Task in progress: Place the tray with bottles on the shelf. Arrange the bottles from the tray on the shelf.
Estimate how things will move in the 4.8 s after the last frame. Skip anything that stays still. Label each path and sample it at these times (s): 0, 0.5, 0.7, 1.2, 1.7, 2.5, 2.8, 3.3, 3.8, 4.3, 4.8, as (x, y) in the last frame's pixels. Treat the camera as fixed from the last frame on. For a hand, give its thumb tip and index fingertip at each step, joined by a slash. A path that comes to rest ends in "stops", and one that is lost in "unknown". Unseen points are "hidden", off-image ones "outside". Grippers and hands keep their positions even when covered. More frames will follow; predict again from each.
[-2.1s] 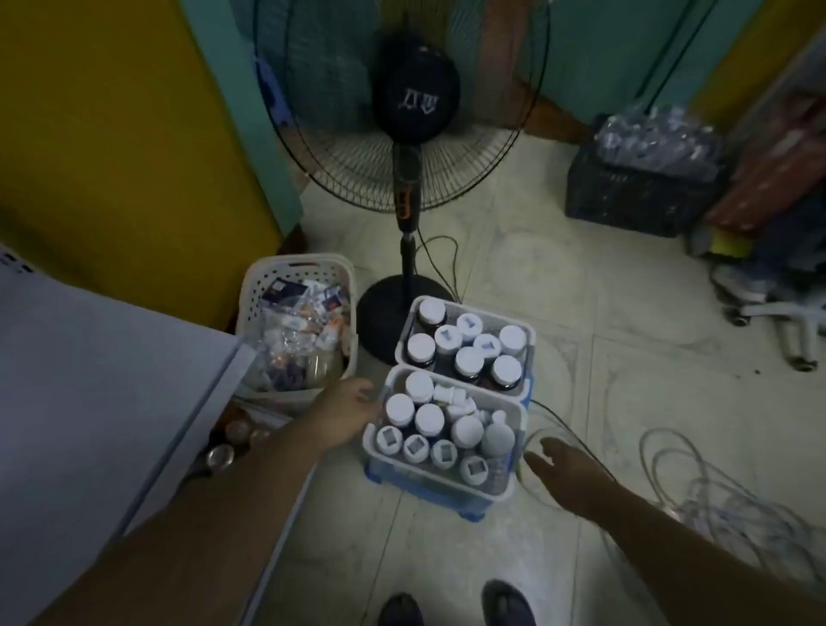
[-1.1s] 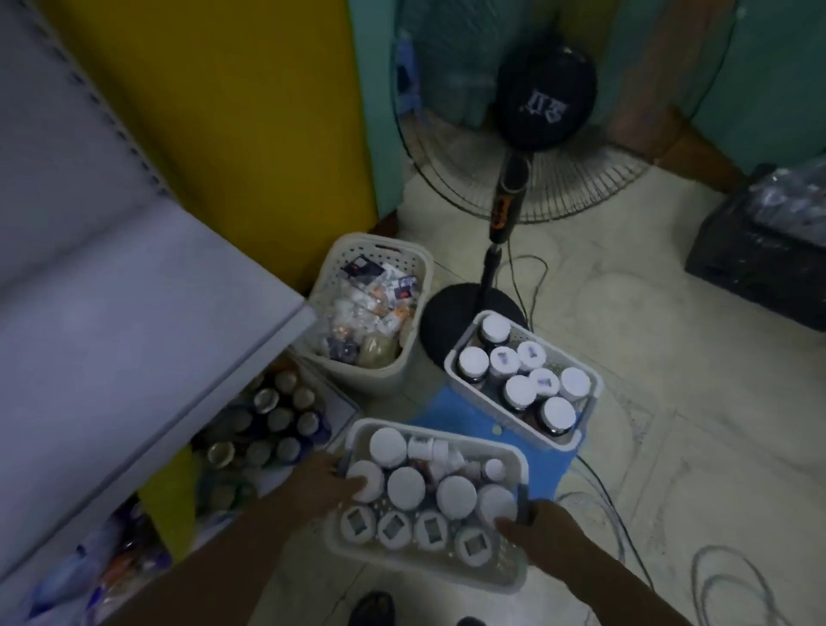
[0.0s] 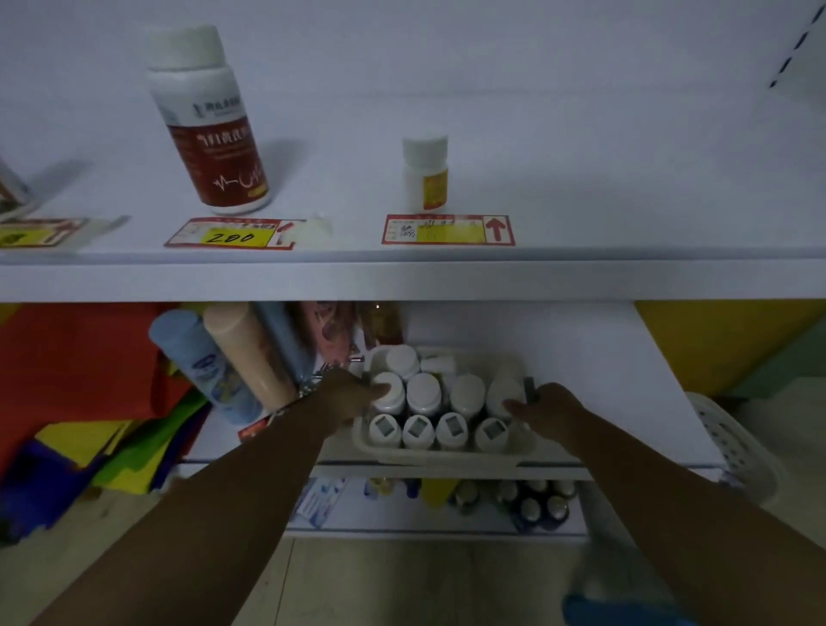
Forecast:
white tray of dark and white bottles: outside outside outside outside outside outside outside (817, 491) (655, 413) (645, 412) (645, 412)
dark bottle with pink label: outside outside outside outside outside outside outside outside outside (604, 425) (607, 393)
dark bottle with pink label: outside outside outside outside outside outside outside outside outside (644, 419) (660, 398)
left hand: (388, 386)/(375, 394) (422, 329)/(402, 319) (567, 366)/(556, 324) outside outside outside outside/(762, 594) (768, 493)/(715, 486) (620, 402)/(587, 374) (643, 402)/(648, 378) (678, 388)/(658, 342)
right hand: (501, 399)/(529, 401) (536, 381)/(557, 372) (642, 433)/(663, 392) outside outside outside outside outside (714, 420)/(714, 394) (690, 393)/(703, 370) (727, 377)/(743, 351)

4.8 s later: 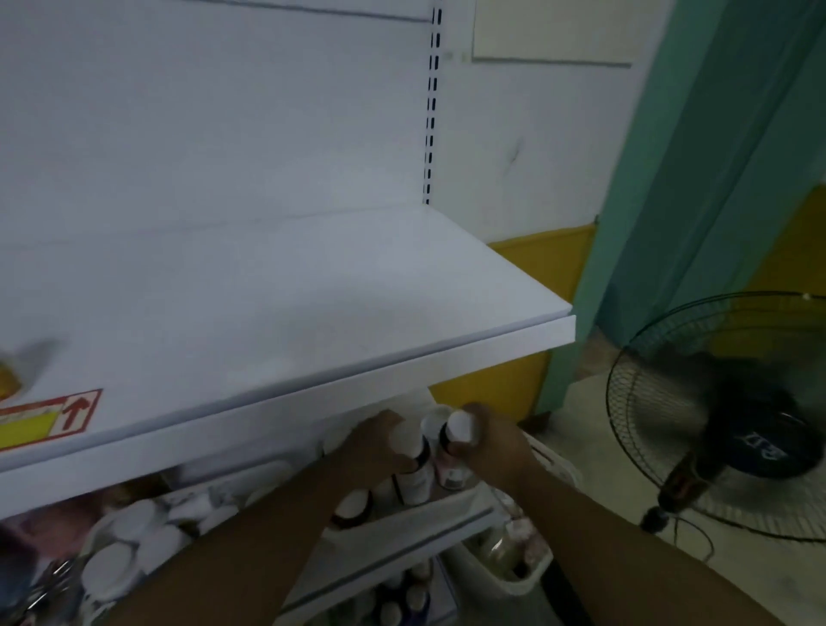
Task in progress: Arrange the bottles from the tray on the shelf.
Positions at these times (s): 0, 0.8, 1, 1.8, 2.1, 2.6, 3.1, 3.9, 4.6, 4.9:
dark bottle with pink label: (410, 465) outside hidden hidden hidden hidden hidden hidden hidden hidden
dark bottle with pink label: (456, 452) (365, 573) outside hidden hidden hidden hidden hidden hidden hidden
left hand: (417, 461)/(402, 419) (231, 587)/(276, 569) outside unknown
right hand: (447, 439)/(459, 409) (357, 533)/(337, 555) (212, 587)/(164, 589) unknown

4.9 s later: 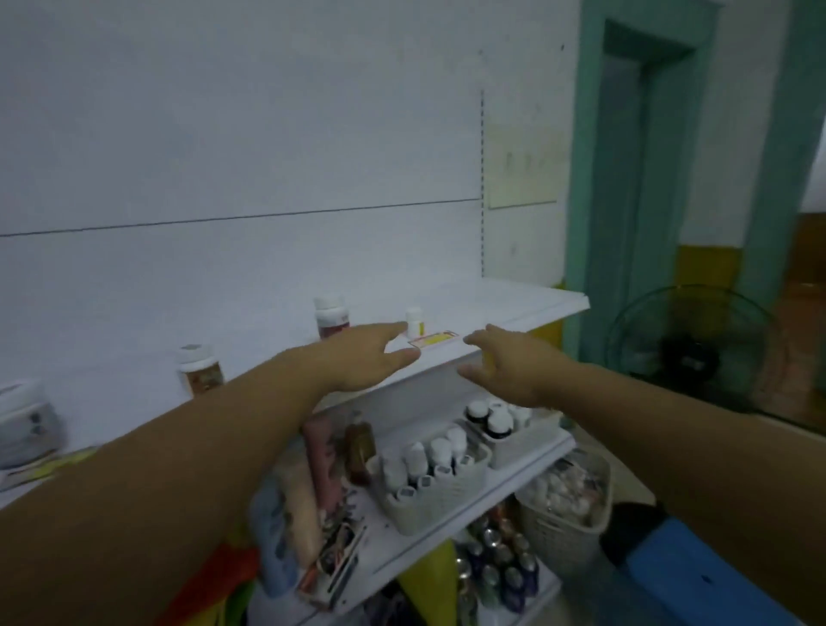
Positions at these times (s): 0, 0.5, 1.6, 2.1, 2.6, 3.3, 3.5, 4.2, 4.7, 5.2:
dark bottle with pink label: (478, 414) (478, 414) hidden (471, 395) (437, 437) (214, 515) (84, 477) outside outside outside
dark bottle with pink label: (499, 425) (499, 425) (493, 436) (495, 421) (471, 416) (287, 461) (179, 428) outside outside outside
left hand: (419, 349)/(406, 319) (498, 399)/(490, 392) unknown
right hand: (454, 365)/(463, 330) (532, 402)/(532, 378) (495, 437)/(490, 423) (495, 422)/(489, 411) (469, 380)/(456, 390) (251, 403)/(219, 415) (119, 369)/(104, 378) outside outside outside

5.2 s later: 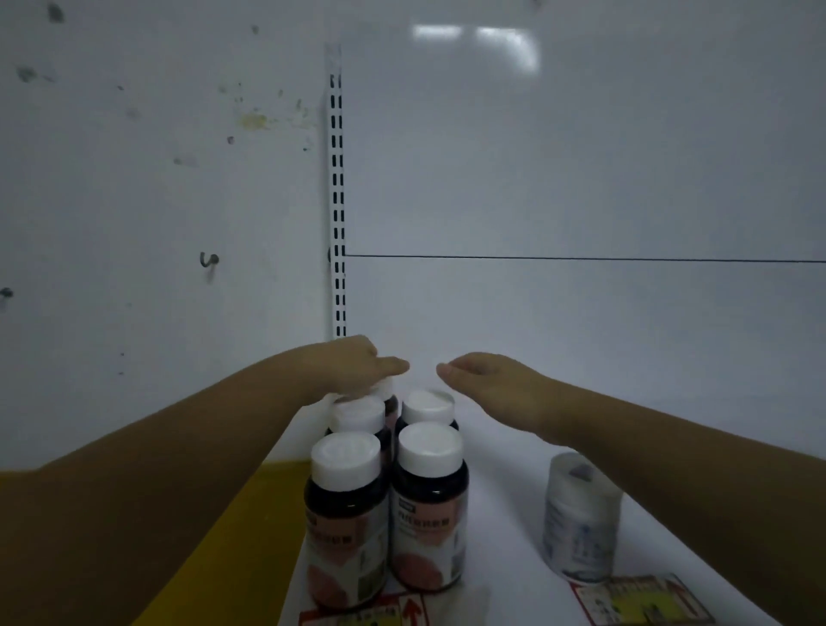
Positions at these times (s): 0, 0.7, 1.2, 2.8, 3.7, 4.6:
left hand: (410, 362)/(380, 371) outside outside outside outside outside
right hand: (433, 366)/(439, 366) outside unknown

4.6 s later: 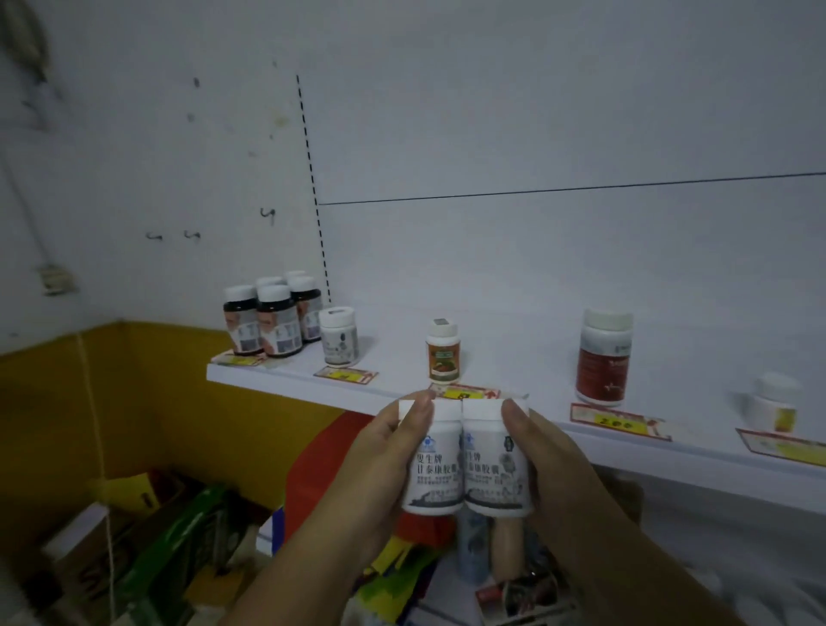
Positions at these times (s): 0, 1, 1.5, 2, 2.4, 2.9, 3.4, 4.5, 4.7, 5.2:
white bottle with grey print: (432, 457) (326, 258) (349, 305) stops
white bottle with grey print: (497, 457) (379, 341) (368, 337) stops
left hand: (434, 402)/(450, 391) (330, 237)/(331, 228) (360, 301)/(366, 299) (376, 269)/(382, 258) (535, 301)/(542, 260) outside outside outside outside outside
right hand: (501, 411)/(466, 397) (365, 323)/(383, 300) (356, 321)/(361, 310) (348, 306)/(358, 287) (549, 386)/(576, 317) outside outside outside outside outside

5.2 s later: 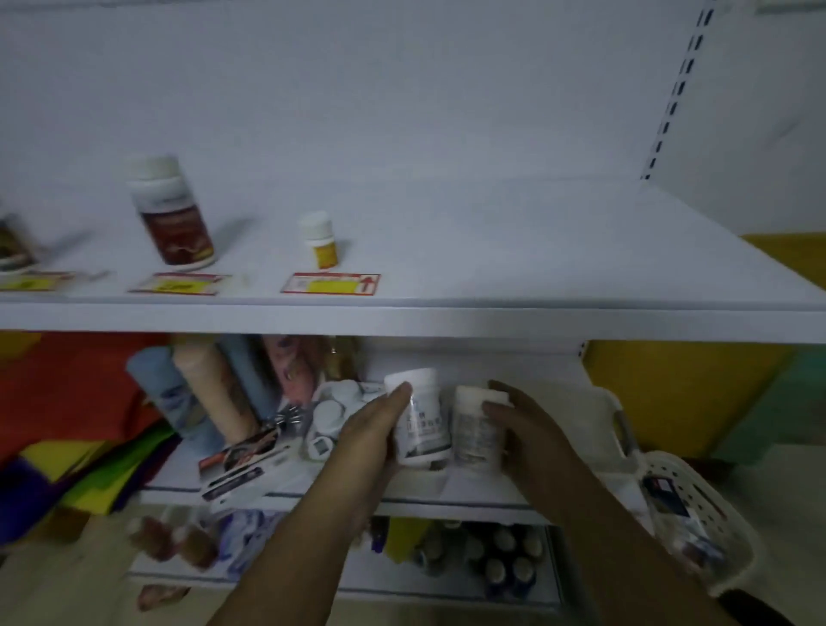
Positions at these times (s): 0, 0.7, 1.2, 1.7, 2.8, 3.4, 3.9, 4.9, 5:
white bottle with grey print: (418, 417) outside outside outside outside hidden hidden hidden hidden
white bottle with grey print: (479, 428) outside outside outside (3, 193) hidden hidden hidden hidden
left hand: (412, 390)/(433, 393) outside outside outside outside outside/(37, 46) (322, 451)/(348, 408) (399, 418)/(400, 391) (400, 412)/(396, 384)
right hand: (479, 409)/(475, 386) outside outside outside outside outside/(62, 113) (348, 578)/(397, 495) (413, 421)/(435, 396) (418, 409)/(440, 390)

